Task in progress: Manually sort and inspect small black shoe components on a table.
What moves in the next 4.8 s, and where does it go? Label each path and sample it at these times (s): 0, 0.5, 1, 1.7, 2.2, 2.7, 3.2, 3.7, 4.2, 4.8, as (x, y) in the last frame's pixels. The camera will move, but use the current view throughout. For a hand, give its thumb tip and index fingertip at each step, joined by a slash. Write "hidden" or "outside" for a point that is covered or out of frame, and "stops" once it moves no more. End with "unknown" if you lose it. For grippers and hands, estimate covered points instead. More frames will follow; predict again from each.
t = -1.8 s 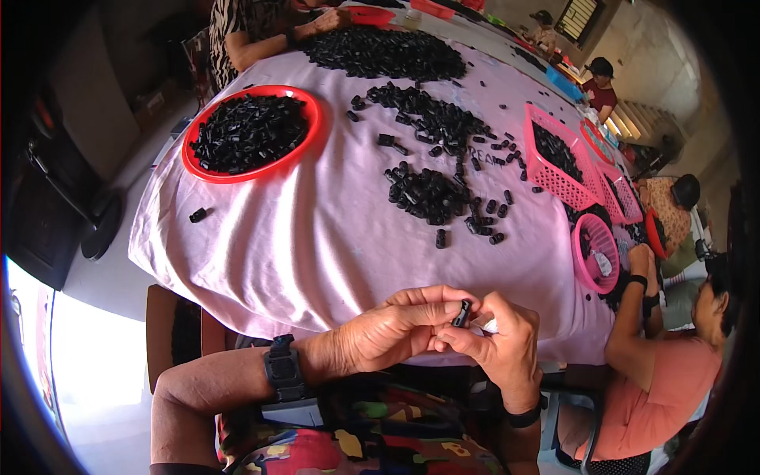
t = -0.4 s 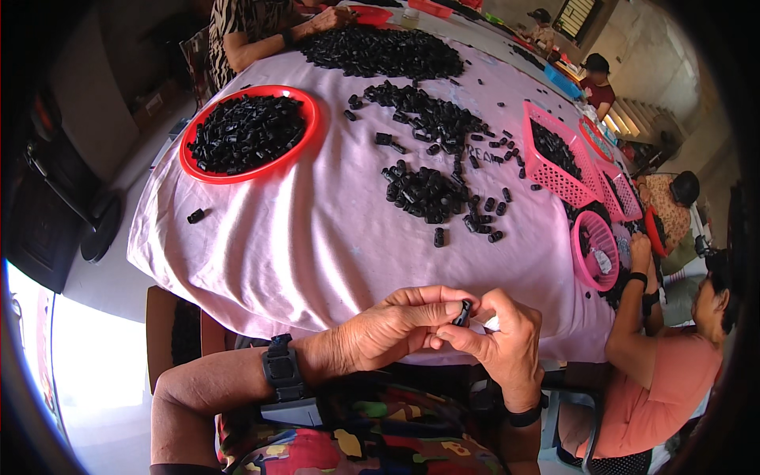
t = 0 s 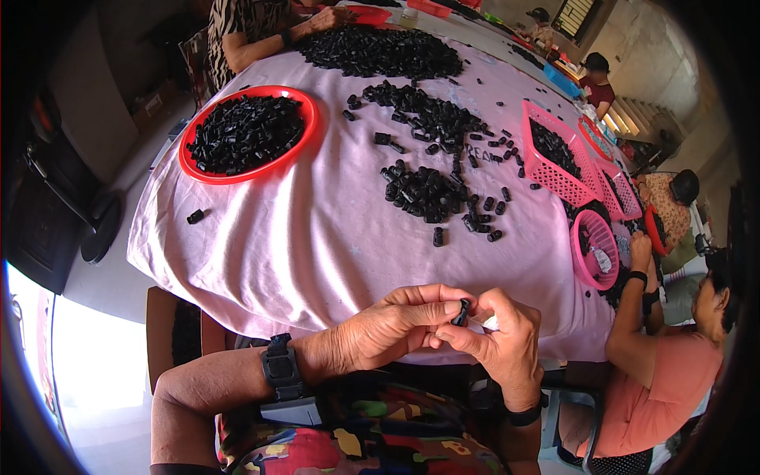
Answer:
small white-handled trimming knife: (489, 325) (487, 322) (483, 321) (481, 322) (480, 322) (482, 324) (484, 325) (488, 330) (493, 333) (503, 340)

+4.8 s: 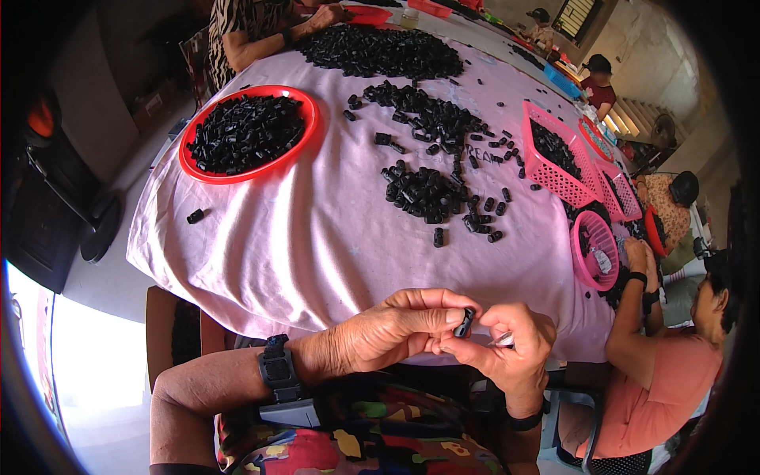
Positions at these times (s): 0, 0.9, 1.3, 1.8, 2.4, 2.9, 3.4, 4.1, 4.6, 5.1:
left hand: (455, 314)/(474, 313) (453, 317)/(473, 313) (454, 312)/(470, 312) (459, 315)/(479, 315) (457, 319)/(481, 322) (464, 327)/(485, 325) (463, 348)/(488, 331) (463, 348)/(488, 334) (460, 325)/(485, 323) (459, 320)/(478, 311)
right hand: (444, 345)/(486, 326) (453, 341)/(478, 309) (453, 338)/(477, 303) (464, 339)/(480, 300) (451, 340)/(473, 301) (454, 335)/(470, 306) (459, 342)/(476, 310) (459, 344)/(477, 312) (451, 341)/(475, 303) (447, 347)/(481, 305)

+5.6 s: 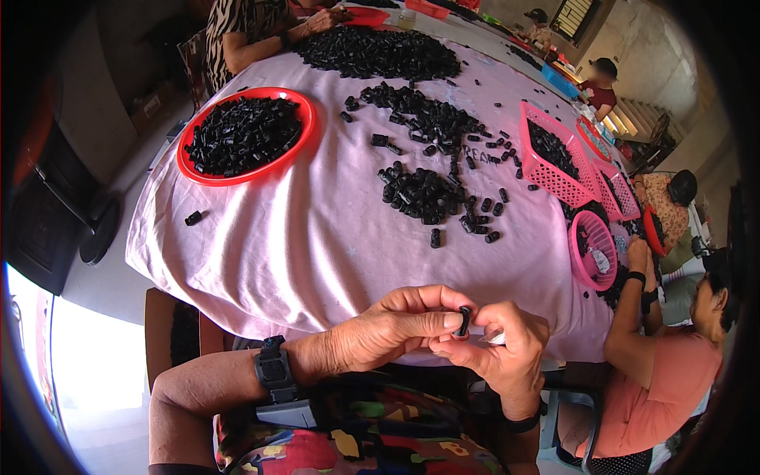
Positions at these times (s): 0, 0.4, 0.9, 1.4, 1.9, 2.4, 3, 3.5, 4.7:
small black plastic shoe component: (463, 322) (464, 323) (463, 323) (470, 317) (471, 325) (476, 317) (492, 314) (498, 316) (495, 335)
small white-handled trimming knife: (496, 340) (491, 333) (487, 330) (506, 331) (515, 334) (525, 330) (528, 360) (522, 380) (515, 343)
left hand: (453, 316)/(471, 311) (455, 321)/(476, 313) (454, 318)/(478, 313) (455, 319)/(477, 308) (457, 321)/(476, 314) (467, 325)/(487, 301) (482, 296)/(501, 300) (490, 310)/(509, 304) (490, 325)/(512, 320)
right hand: (438, 347)/(482, 324) (441, 347)/(480, 322) (436, 346)/(481, 322) (457, 333)/(489, 308) (474, 319)/(481, 306) (488, 311)/(496, 302) (486, 332)/(512, 307) (488, 336)/(517, 321) (454, 362)/(512, 336)

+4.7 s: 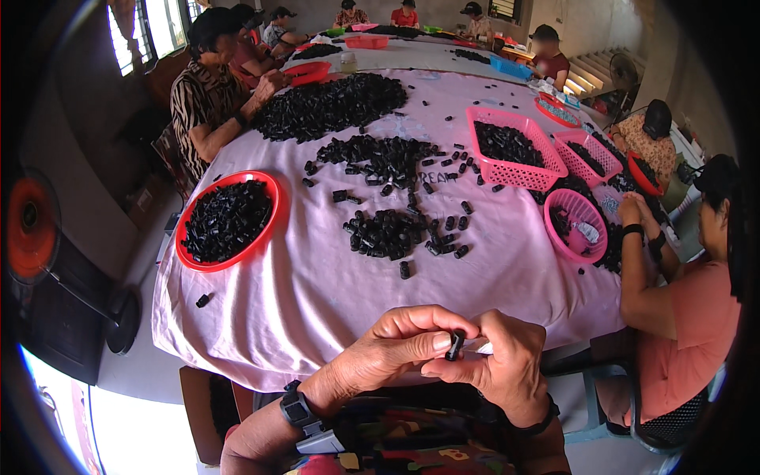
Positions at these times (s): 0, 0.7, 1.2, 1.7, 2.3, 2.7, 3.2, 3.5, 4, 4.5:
right hand: (423, 376)/(483, 341) (423, 373)/(482, 343) (422, 371)/(481, 342) (422, 373)/(482, 343) (424, 370)/(476, 343) (424, 363)/(468, 342) (424, 368)/(476, 340) (422, 370)/(476, 340) (423, 359)/(472, 340) (425, 354)/(465, 332)

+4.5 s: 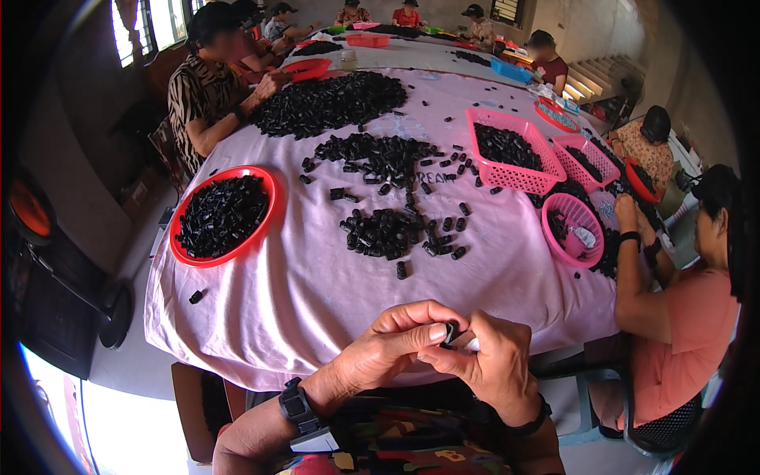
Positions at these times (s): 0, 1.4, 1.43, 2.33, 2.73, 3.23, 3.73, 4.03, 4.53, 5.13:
small black plastic shoe component: (450, 334) (446, 325) (446, 325) (444, 321) (442, 320) (441, 318) (445, 323) (442, 324) (449, 330) (451, 335)
small white-handled trimming knife: (471, 344) (467, 339) (467, 339) (465, 336) (463, 334) (461, 333) (465, 337) (469, 341) (477, 338) (477, 341)
left hand: (442, 328)/(461, 324) (437, 320)/(455, 314) (437, 320)/(454, 315) (436, 315)/(453, 311) (435, 313)/(452, 312) (433, 312)/(450, 311) (435, 315)/(454, 313) (433, 314)/(453, 313) (437, 320)/(459, 317) (441, 327)/(462, 322)
right hand: (422, 356)/(463, 334) (423, 346)/(456, 334) (423, 346)/(456, 334) (421, 343)/(455, 331) (421, 342)/(453, 329) (420, 340)/(453, 328) (421, 345)/(456, 331) (423, 349)/(454, 328) (424, 352)/(469, 330) (422, 356)/(475, 337)

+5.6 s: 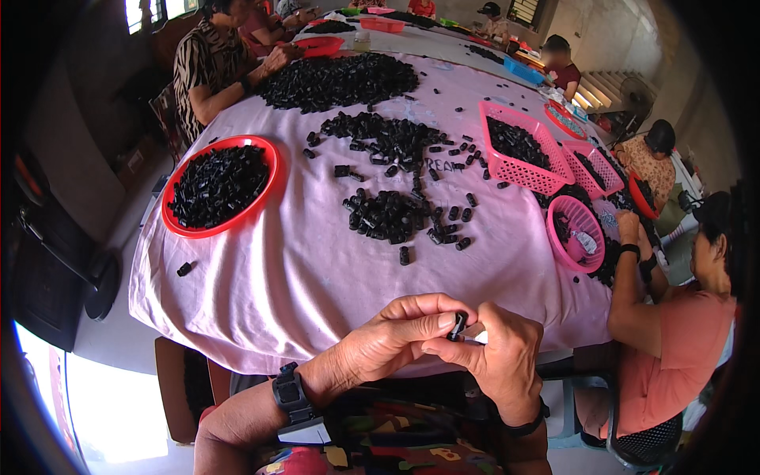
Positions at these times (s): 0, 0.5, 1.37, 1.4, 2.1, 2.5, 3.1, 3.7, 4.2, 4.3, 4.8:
small white-handled trimming knife: (480, 337) (489, 345) (504, 353) (505, 353) (492, 352) (494, 362) (492, 340) (488, 334) (487, 333) (487, 333) (481, 333)
right hand: (426, 346)/(478, 332) (433, 344)/(473, 333) (461, 334)/(478, 313) (462, 335)/(477, 312) (462, 330)/(466, 295) (455, 331)/(466, 309) (435, 346)/(473, 322) (433, 344)/(482, 326) (433, 344)/(478, 326) (433, 343)/(477, 326) (430, 340)/(470, 324)

